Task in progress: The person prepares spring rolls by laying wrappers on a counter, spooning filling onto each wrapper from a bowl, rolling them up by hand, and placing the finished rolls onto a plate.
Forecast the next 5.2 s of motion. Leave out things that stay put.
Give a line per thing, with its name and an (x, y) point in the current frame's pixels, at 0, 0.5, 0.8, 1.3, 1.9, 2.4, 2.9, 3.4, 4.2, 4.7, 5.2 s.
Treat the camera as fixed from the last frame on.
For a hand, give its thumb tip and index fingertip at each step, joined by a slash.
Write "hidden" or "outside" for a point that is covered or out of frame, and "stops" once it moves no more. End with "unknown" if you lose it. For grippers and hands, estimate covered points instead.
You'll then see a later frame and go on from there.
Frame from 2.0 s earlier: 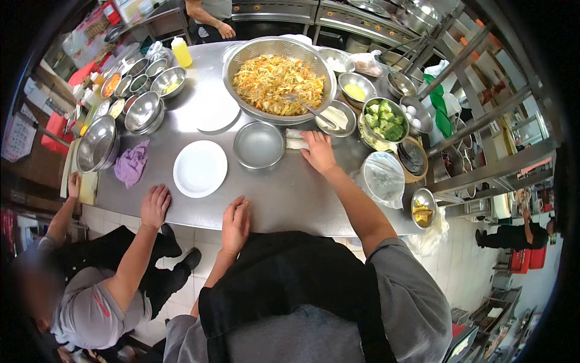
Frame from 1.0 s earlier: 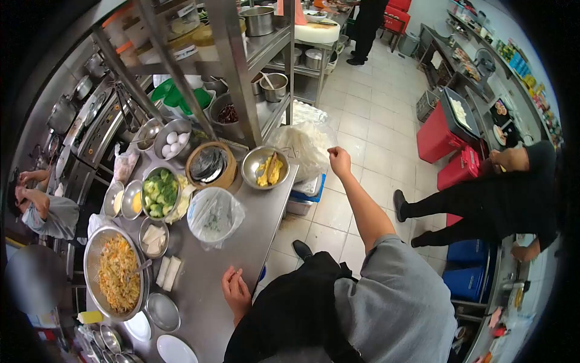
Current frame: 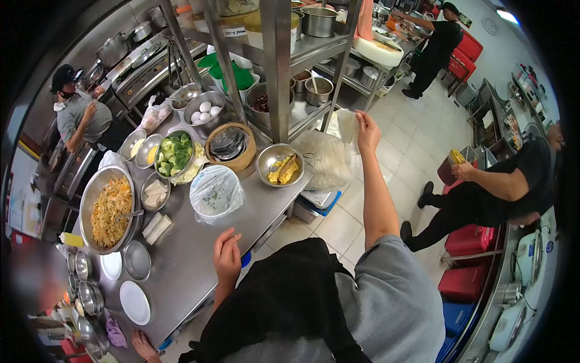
round spring roll wrapper: (345, 126) (209, 232) (173, 285) (163, 302) (183, 278) (189, 264) (182, 269) (181, 267) (179, 260) (180, 262) (185, 258)
left hand: (233, 243)/(238, 235) (193, 249)/(167, 224) (155, 278)/(156, 273) (155, 299)/(153, 290) (162, 278)/(160, 276) (192, 291)/(184, 294) (190, 295)/(183, 290) (186, 297)/(180, 294) (176, 279)/(160, 272) (174, 280)/(160, 275) (170, 273)/(164, 274)
right hand: (359, 114)/(358, 112) (203, 196)/(197, 209) (178, 273)/(170, 253) (173, 304)/(167, 297) (176, 247)/(178, 244) (206, 244)/(204, 228) (213, 293)/(198, 286) (208, 275)/(203, 271) (197, 261)/(197, 259) (198, 260)/(197, 254) (196, 240)/(194, 235)

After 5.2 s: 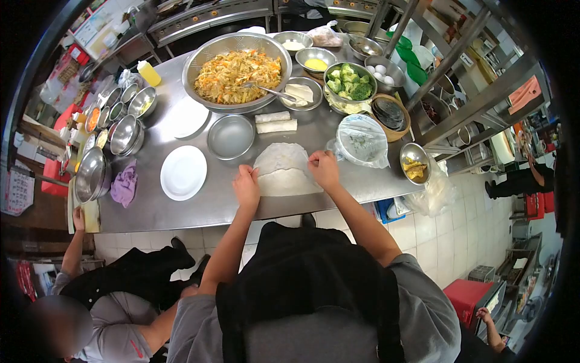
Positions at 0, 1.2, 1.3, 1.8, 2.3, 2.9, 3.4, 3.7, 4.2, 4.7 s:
metal spoon: (270, 91) (270, 91) (270, 91) (270, 91) (270, 91) (261, 52) (249, 62) (254, 64) (253, 74) (254, 78)
left hand: (257, 172)/(249, 169) (262, 185)/(261, 176) (274, 188)/(274, 174) (268, 194)/(269, 178) (236, 216)/(235, 210) (235, 183)/(234, 176) (229, 118)/(230, 116) (230, 115)/(231, 112) (231, 115)/(230, 111) (236, 132)/(232, 123)
right hand: (311, 163)/(312, 157) (293, 172)/(290, 166) (287, 183)/(283, 171) (301, 169)/(297, 160) (280, 75)/(280, 70) (277, 58)/(269, 53) (263, 69)/(258, 65) (265, 70)/(258, 67) (263, 79)/(258, 78) (265, 71)/(269, 76)

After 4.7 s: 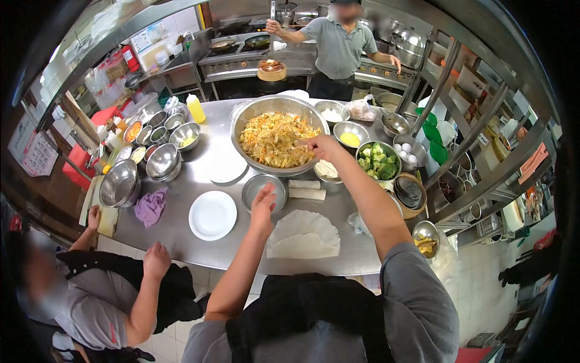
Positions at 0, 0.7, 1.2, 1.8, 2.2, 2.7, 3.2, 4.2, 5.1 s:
metal spoon: (295, 145) (306, 140) (322, 220) (319, 234) (322, 234) (330, 233) (329, 240) (333, 219) (297, 130)
left hand: (273, 194)/(270, 184) (270, 252)/(260, 242) (276, 251)/(264, 238) (299, 253)/(300, 235) (301, 249)/(302, 242) (302, 253)/(300, 227) (300, 249)/(303, 235) (298, 249)/(299, 237) (295, 247)/(297, 238)
right hand: (306, 141)/(309, 146) (316, 140)/(314, 144) (344, 220)/(335, 221) (336, 236)/(326, 232) (341, 238)/(332, 232) (349, 244)/(341, 235) (351, 251)/(342, 242) (354, 230)/(348, 224) (306, 134)/(307, 132)

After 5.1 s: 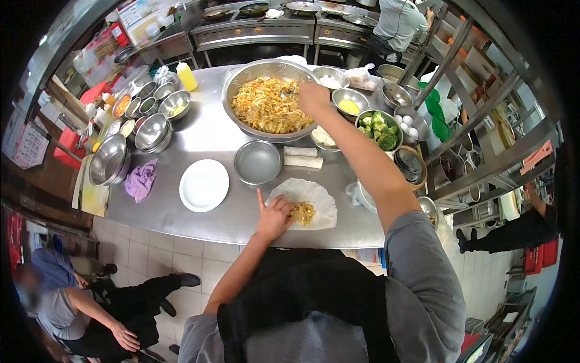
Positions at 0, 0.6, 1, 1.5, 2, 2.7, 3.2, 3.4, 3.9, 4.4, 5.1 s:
metal spoon: (294, 93) (296, 104) (301, 100) (329, 205) (333, 215) (305, 112) (292, 115) stops
left hand: (290, 218)/(292, 208) (291, 220)/(293, 207) (290, 218)/(292, 206) (293, 228)/(291, 200) (304, 223)/(301, 202) (306, 226)/(305, 201) (302, 218)/(304, 204) (302, 218)/(303, 211) (293, 214)/(292, 210) (293, 219)/(292, 207) (304, 219)/(305, 205)
right hand: (304, 98)/(305, 97) (306, 109)/(307, 110) (318, 107)/(319, 111) (349, 212)/(342, 209) (351, 225)/(343, 217) (318, 127)/(317, 118) (314, 213)/(312, 202) (309, 218)/(309, 208) (303, 216)/(305, 207) (307, 218)/(306, 206) (311, 212)/(310, 206)

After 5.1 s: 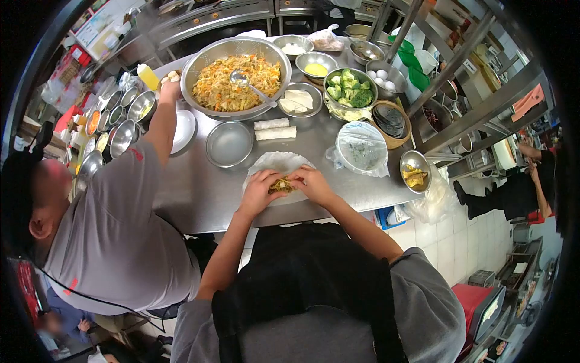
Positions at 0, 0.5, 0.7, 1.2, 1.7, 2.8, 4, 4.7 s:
left hand: (284, 193)/(283, 179) (287, 194)/(286, 175) (288, 194)/(286, 174) (277, 197)/(275, 178) (278, 193)/(274, 177) (270, 195)/(268, 177) (262, 192)/(260, 184) (260, 186)/(260, 182)

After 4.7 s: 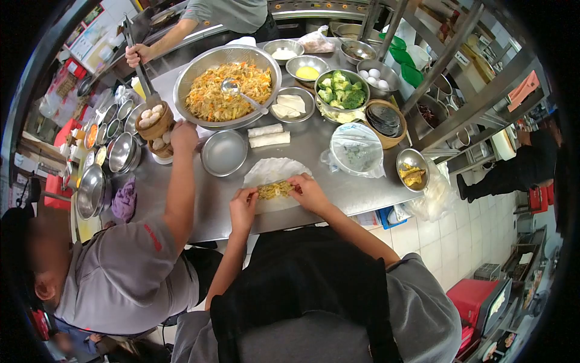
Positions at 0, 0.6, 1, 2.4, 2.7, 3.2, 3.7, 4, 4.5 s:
left hand: (256, 194)/(255, 190) (258, 197)/(255, 193) (264, 195)/(263, 191) (279, 200)/(274, 181) (279, 201)/(274, 183) (270, 203)/(268, 184) (261, 196)/(255, 190) (259, 197)/(254, 193) (249, 202)/(238, 199)
right hand: (291, 193)/(290, 182) (291, 192)/(289, 182) (292, 193)/(285, 182) (289, 198)/(286, 178) (290, 198)/(287, 180) (292, 191)/(288, 180) (296, 190)/(291, 178) (297, 190)/(292, 180) (304, 182)/(305, 176)

